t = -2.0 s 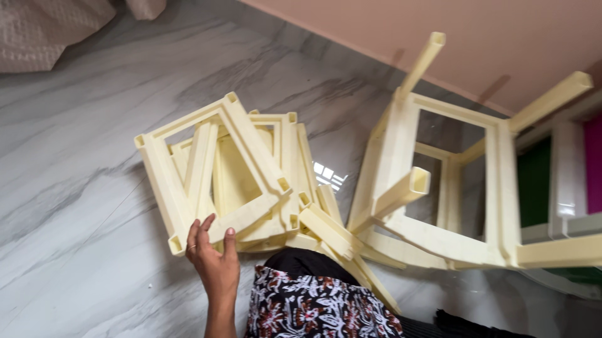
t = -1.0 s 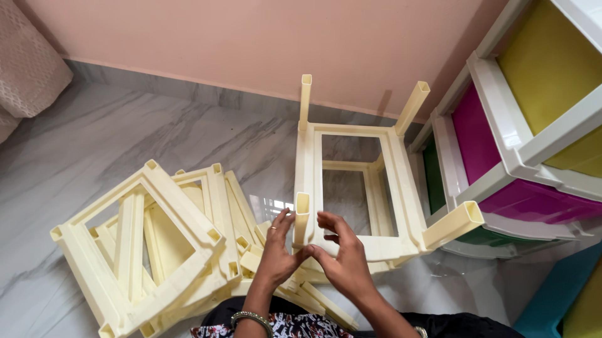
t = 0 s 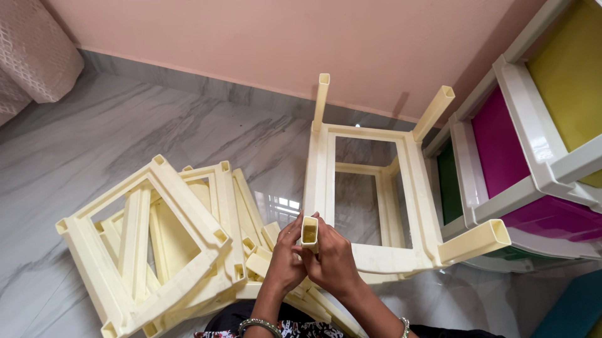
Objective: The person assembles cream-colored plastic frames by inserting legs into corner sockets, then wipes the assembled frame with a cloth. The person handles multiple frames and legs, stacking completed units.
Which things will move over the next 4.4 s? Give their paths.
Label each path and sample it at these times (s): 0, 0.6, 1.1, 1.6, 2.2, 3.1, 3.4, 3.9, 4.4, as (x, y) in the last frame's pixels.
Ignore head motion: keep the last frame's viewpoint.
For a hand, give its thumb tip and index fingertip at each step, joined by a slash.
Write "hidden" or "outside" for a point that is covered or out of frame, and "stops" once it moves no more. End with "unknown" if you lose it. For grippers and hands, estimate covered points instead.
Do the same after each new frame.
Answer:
cream plastic leg: (309, 233) (320, 209) (270, 228) (262, 262) (260, 255) (267, 268) stops
left hand: (319, 251)/(315, 214) (321, 261)/(311, 215) (259, 259)/(251, 226) (251, 253)/(241, 240) (258, 257)/(255, 251) (428, 276)/(422, 246) (441, 274)/(429, 233) (422, 269)/(427, 235) (430, 275)/(427, 235)
right hand: (294, 245)/(307, 216) (301, 226)/(314, 212) (270, 251)/(283, 216) (264, 285)/(274, 258) (275, 289)/(277, 262) (467, 268)/(500, 249) (441, 244)/(443, 232) (439, 233)/(439, 241) (437, 231)/(437, 238)

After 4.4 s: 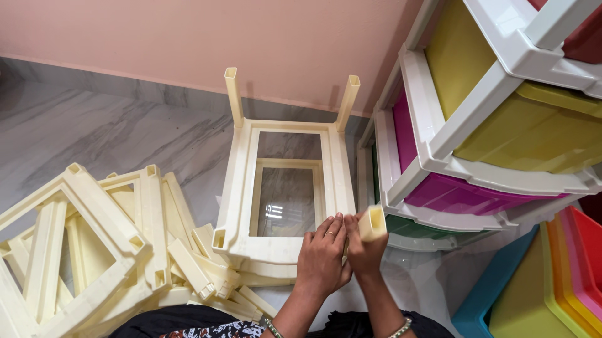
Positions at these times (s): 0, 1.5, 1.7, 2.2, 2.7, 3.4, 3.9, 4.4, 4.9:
cream plastic leg: (370, 226) (307, 248) (262, 261) (182, 256) (190, 263) (178, 263) stops
left hand: (347, 257)/(342, 219) (286, 298)/(291, 274) (247, 305)/(243, 278) (176, 273)/(160, 251) (190, 277)/(190, 274) (215, 212)/(215, 198) (251, 211)/(237, 173) stops
right hand: (348, 214)/(350, 221) (302, 270)/(325, 240) (261, 296)/(275, 260) (192, 286)/(190, 256) (204, 292)/(202, 273) (224, 210)/(221, 192) (235, 118)/(257, 93) (232, 101)/(242, 105) (235, 94)/(243, 102)

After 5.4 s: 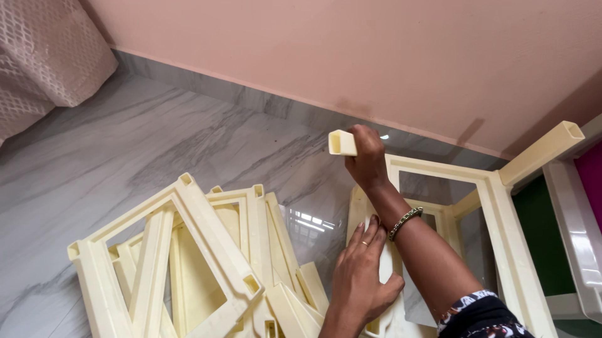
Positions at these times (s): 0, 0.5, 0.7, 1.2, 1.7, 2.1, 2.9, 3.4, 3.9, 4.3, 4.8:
cream plastic leg: (348, 144) (371, 122) (355, 137) (364, 192) (324, 271) (291, 332) (269, 327) stops
cream plastic leg: (540, 154) (540, 154) (540, 154) (540, 154) (540, 154) (540, 154) (540, 154) (540, 154) (542, 151) (539, 145) (504, 141)
left hand: (393, 276)/(379, 223) (395, 278)/(378, 222) (393, 275)/(365, 209) (385, 275)/(355, 209) (308, 288)/(291, 240) (276, 315)/(257, 284) outside/(387, 313) outside/(477, 321) outside/(473, 329) (460, 335)/(467, 327) outside/(475, 326)
right hand: (353, 131)/(359, 122) (359, 129)/(379, 115) (343, 151)/(369, 128) (367, 206)/(377, 186) (335, 296)/(340, 264) outside/(301, 313) outside (522, 197)/(548, 183) (503, 155)/(508, 161) (511, 156)/(565, 141) (487, 146)/(510, 133)

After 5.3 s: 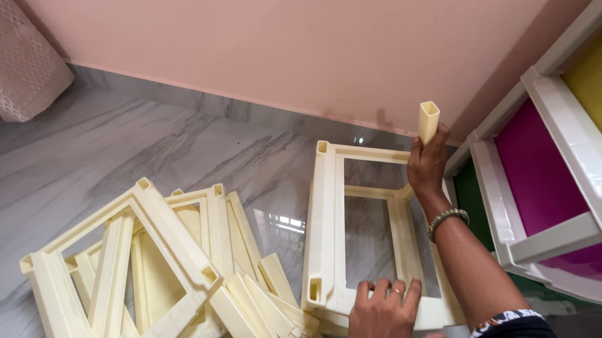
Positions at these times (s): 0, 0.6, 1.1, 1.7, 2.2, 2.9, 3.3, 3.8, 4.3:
cream plastic leg: (428, 128) (369, 243) outside (250, 335) outside hidden hidden hidden hidden
left hand: (420, 308)/(412, 281) (380, 285)/(358, 245) (262, 292)/(251, 259) (254, 326)/(251, 293) outside (287, 320)/(287, 309) (286, 317)/(283, 293) (291, 321)/(276, 301) (321, 307)/(299, 270)
right hand: (418, 136)/(432, 123) (368, 250)/(388, 222) (291, 330)/(292, 298) outside/(271, 319) outside outside outside outside outside

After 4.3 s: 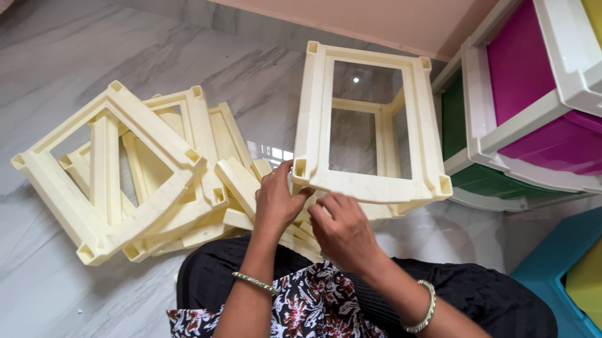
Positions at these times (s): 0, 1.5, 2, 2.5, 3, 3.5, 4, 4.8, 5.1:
cream rectangular plastic frame: (371, 123) (367, 123) (376, 110) (395, 67) (394, 90) (370, 87) (288, 80) (131, 164) (137, 170)
left hand: (312, 192)/(292, 164) (302, 185)/(293, 165) (306, 189)/(295, 163) (307, 190)/(298, 166) (300, 173)/(298, 147) (295, 161)/(283, 141) (238, 175)/(214, 140) (110, 244)/(75, 221) (114, 237)/(76, 234)
right hand: (312, 218)/(313, 209) (419, 197)/(404, 161) (443, 169)/(426, 149) (494, 95)/(470, 82) (464, 125)/(456, 114) (430, 137)/(435, 137) (363, 141)/(356, 133) (219, 200)/(220, 159) (217, 207)/(212, 172)

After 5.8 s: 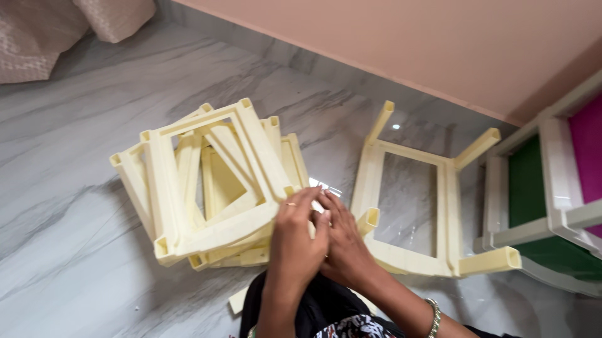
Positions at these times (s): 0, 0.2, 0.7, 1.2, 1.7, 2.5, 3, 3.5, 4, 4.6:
cream plastic leg: (366, 223) (366, 223) (384, 217) (380, 222) (380, 232) (377, 236) (393, 215) (380, 257) (379, 283) (400, 287)
left hand: (327, 214)/(318, 189) (368, 218)/(356, 195) (387, 229)/(376, 209) (368, 240)/(373, 212) (369, 242)/(380, 210) (369, 234)/(374, 219) (356, 231)/(367, 204) (363, 249)/(371, 238) (357, 266)/(367, 262) (385, 254)/(389, 225)
right hand: (310, 246)/(309, 208) (377, 247)/(379, 216) (449, 250)/(478, 224) (374, 236)/(377, 212) (378, 239)/(376, 223) (372, 238)/(376, 226) (380, 227)/(387, 219) (382, 279)/(384, 258) (388, 301)/(391, 283) (501, 255)/(521, 259)

